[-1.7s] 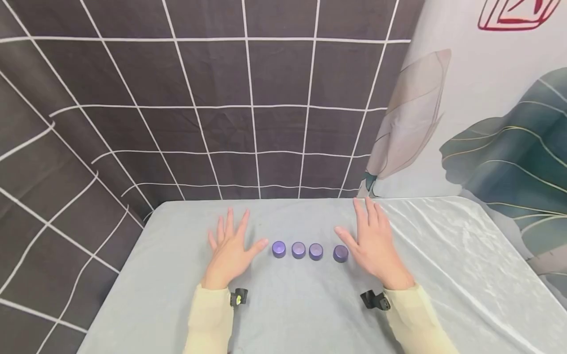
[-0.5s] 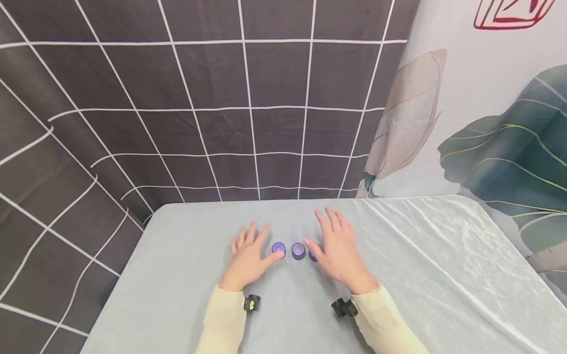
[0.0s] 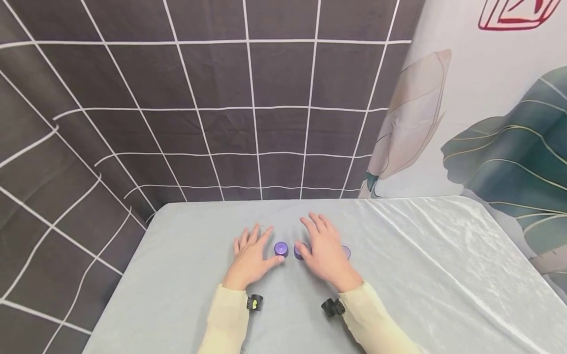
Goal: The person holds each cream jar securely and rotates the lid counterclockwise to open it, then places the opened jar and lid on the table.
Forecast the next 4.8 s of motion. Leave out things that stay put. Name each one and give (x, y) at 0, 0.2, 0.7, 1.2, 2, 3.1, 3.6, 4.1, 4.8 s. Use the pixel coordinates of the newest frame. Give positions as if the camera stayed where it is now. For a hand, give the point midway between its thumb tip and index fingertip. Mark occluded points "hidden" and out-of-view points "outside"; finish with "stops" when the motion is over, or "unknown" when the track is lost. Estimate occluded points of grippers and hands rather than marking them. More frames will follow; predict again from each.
small purple cream jar: (281, 252) (281, 252) (281, 252) (280, 251) (281, 245) (285, 238) (290, 237) stops
round purple jar lid: (281, 248) (281, 248) (281, 248) (280, 247) (283, 241) (288, 234) (294, 234) (297, 233) (299, 232)
left hand: (281, 244) (281, 247) (284, 250) (285, 253) (287, 245) (290, 237) (297, 236) stops

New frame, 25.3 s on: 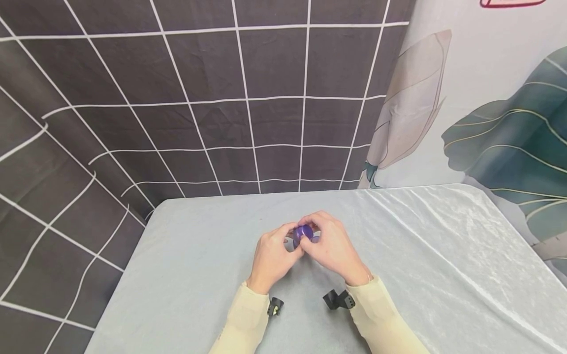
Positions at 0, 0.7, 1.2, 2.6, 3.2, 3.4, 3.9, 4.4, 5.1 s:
small purple cream jar: (299, 235) (299, 235) (299, 234) (294, 231) (288, 230) (283, 228) (268, 229) (259, 232) (254, 239)
round purple jar lid: (307, 232) (308, 232) (308, 231) (308, 222) (305, 221) (304, 224) (295, 231) (281, 234) (271, 237)
left hand: (305, 236) (306, 236) (306, 236) (302, 233) (294, 231) (290, 230) (275, 229) (264, 233) (258, 240)
right hand: (306, 233) (306, 234) (306, 233) (312, 221) (308, 220) (307, 222) (297, 230) (285, 236) (275, 240)

